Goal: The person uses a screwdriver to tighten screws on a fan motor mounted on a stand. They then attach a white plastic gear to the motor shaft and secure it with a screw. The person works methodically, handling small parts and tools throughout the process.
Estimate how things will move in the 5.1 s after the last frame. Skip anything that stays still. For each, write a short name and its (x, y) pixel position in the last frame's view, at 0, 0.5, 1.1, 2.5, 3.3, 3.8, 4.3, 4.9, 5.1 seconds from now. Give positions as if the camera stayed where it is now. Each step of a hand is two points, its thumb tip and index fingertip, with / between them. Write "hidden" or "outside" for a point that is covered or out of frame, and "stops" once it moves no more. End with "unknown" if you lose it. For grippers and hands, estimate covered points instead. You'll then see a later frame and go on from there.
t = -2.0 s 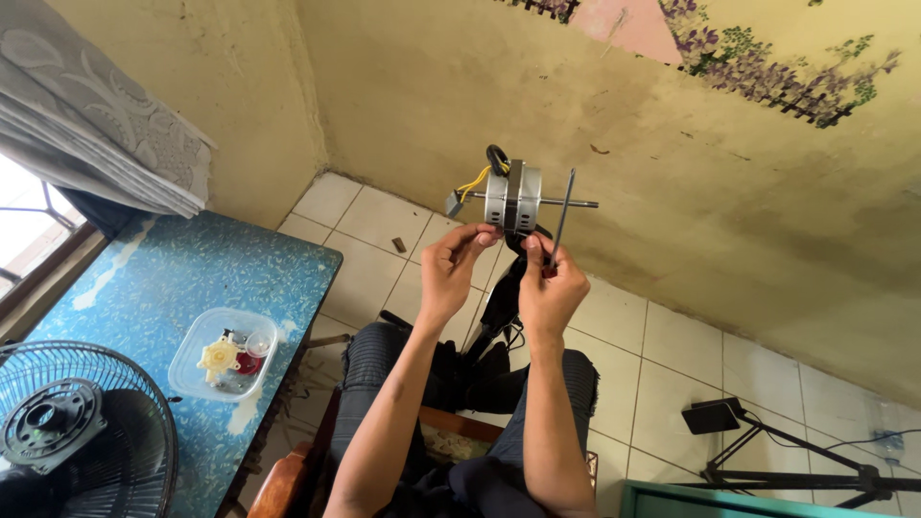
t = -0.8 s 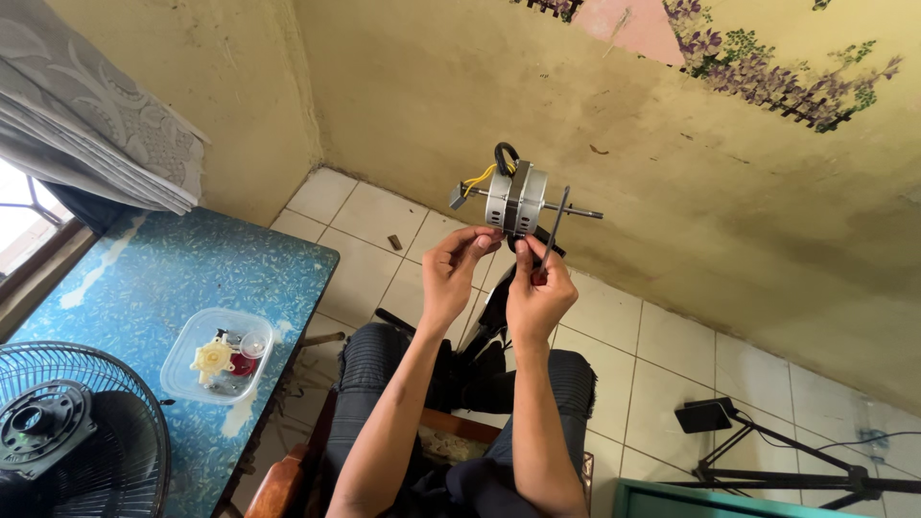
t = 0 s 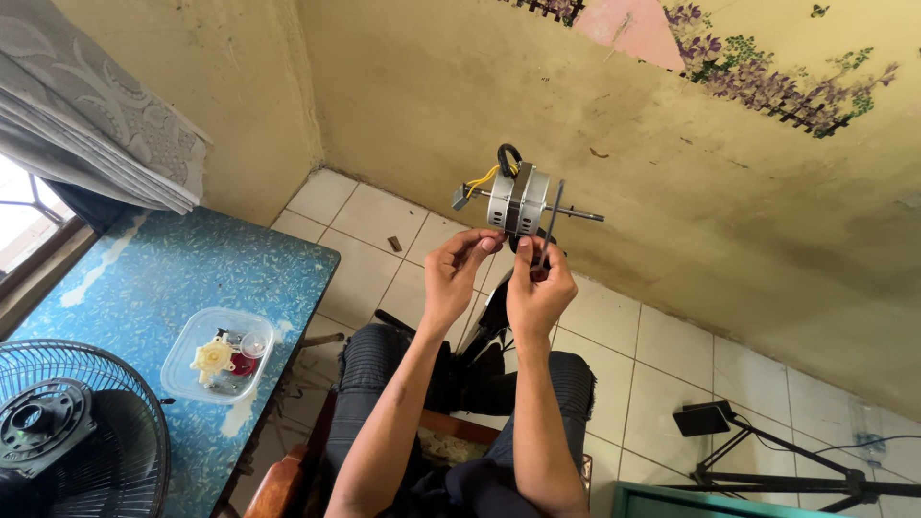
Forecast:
red-handled screwdriver: (547, 242) (541, 243) (519, 242) stops

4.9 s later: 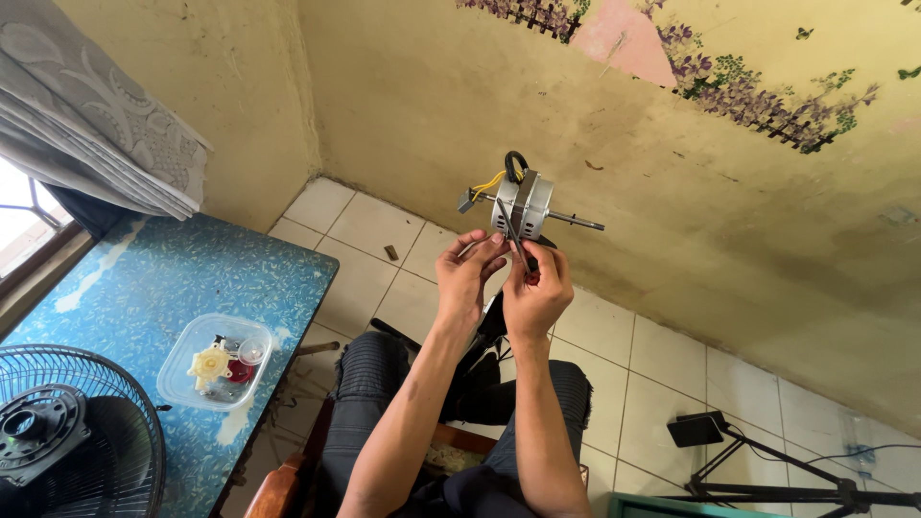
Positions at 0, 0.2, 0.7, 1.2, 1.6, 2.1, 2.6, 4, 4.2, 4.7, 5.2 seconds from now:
red-handled screwdriver: (520, 252) (520, 251) (521, 250) (522, 251) (520, 250) (518, 250) (520, 251) (579, 295) stops
right hand: (516, 245)/(525, 242) (516, 245)/(525, 241) (515, 246)/(526, 242) (516, 245)/(526, 242) (514, 244)/(523, 242) (513, 245)/(523, 242) (514, 245)/(524, 242) (583, 301)/(587, 299) stops

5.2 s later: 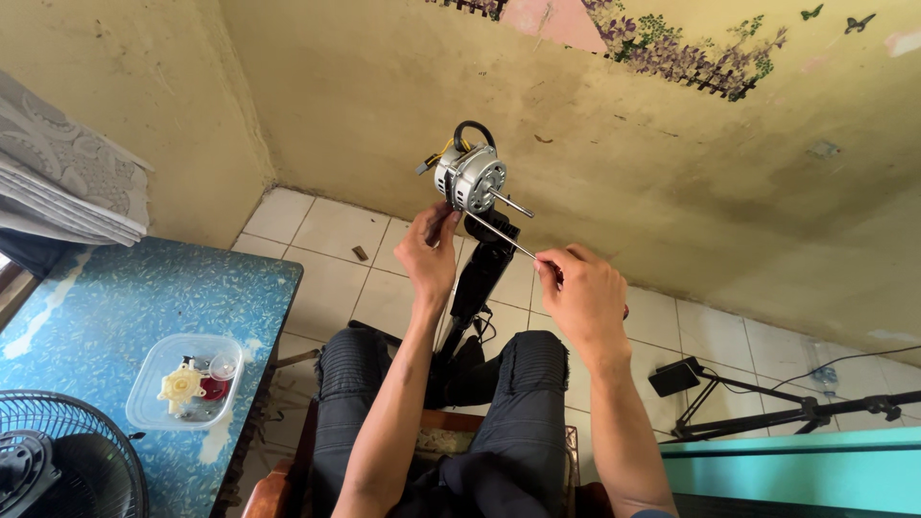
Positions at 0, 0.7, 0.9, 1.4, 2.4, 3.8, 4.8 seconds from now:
red-handled screwdriver: (540, 260) (540, 262) (539, 261) (538, 261) (535, 257) (536, 260) (518, 269)
right hand: (538, 263)/(539, 262) (538, 264)/(538, 264) (539, 263)/(539, 264) (537, 260)/(537, 259) (529, 254)/(534, 257) (512, 243)/(518, 246) (493, 252)/(496, 247)

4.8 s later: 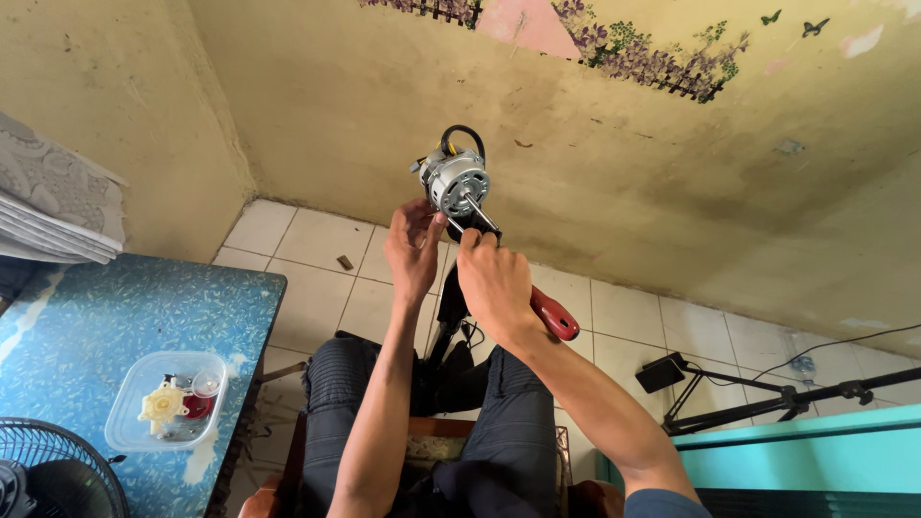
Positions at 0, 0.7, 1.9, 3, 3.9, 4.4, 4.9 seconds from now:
red-handled screwdriver: (502, 269) (520, 256) (481, 275) (492, 274) (491, 275) (490, 281) (501, 275)
left hand: (439, 215)/(427, 203) (441, 218)/(428, 214) (434, 208)/(441, 212) (437, 205)/(426, 200) (412, 192)/(421, 193) (422, 194)/(430, 184) (435, 198)/(427, 176)
right hand: (477, 254)/(480, 248) (474, 229)/(480, 240) (482, 300)/(481, 278) (489, 285)/(493, 273) (498, 295)/(496, 276) (491, 296)/(493, 283) (501, 279)/(506, 279)

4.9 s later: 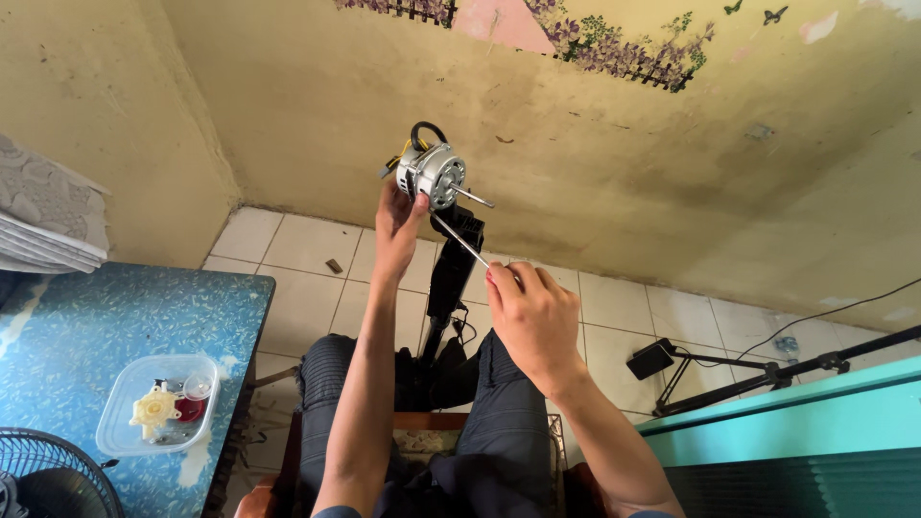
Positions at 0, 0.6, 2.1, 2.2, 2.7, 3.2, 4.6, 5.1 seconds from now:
red-handled screwdriver: (489, 268) (484, 273) (509, 264) (502, 269) (509, 265) (495, 278) (492, 264) (492, 263)
left hand: (423, 196)/(415, 174) (437, 196)/(418, 178) (443, 195)/(411, 182) (441, 194)/(408, 181) (445, 197)/(411, 183) (444, 197)/(411, 183) (425, 210)/(415, 194) (425, 204)/(416, 194)
right hand: (489, 272)/(494, 271) (480, 283)/(492, 284) (501, 270)/(524, 273) (485, 289)/(513, 275) (505, 274)/(524, 260) (492, 285)/(505, 285) (490, 277)/(500, 262) (491, 269)/(501, 270)

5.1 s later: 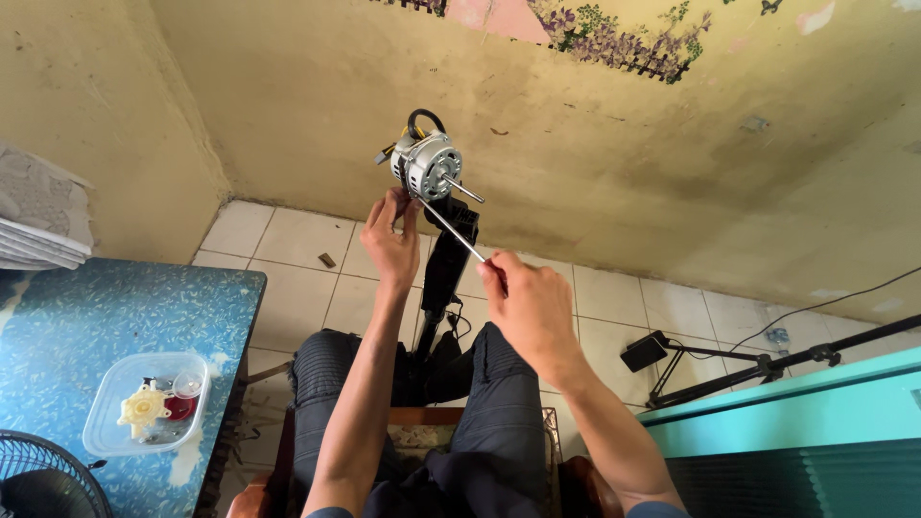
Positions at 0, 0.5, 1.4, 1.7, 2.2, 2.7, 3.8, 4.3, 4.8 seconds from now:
red-handled screwdriver: (484, 260) (475, 257) (492, 275) (487, 263) (481, 228) (512, 151) (486, 141) (511, 170) (193, 350)
silver fan motor: (426, 165) (426, 166) (424, 168) (424, 168) (424, 168) (429, 168) (429, 173) (396, 195) (396, 195)
left hand: (415, 201)/(406, 191) (414, 199)/(404, 188) (395, 219)/(409, 212) (380, 232)/(398, 234) (378, 205)/(369, 185) (416, 142)/(410, 109) (405, 161)/(406, 146) (341, 221)/(331, 195) (83, 392)/(66, 379)
right hand: (483, 266)/(493, 267) (492, 279)/(478, 245) (498, 294)/(504, 270) (501, 278)/(507, 255) (500, 242)/(503, 220) (484, 188)/(481, 179) (464, 167)/(463, 153) (470, 200)/(471, 197) (204, 372)/(217, 364)

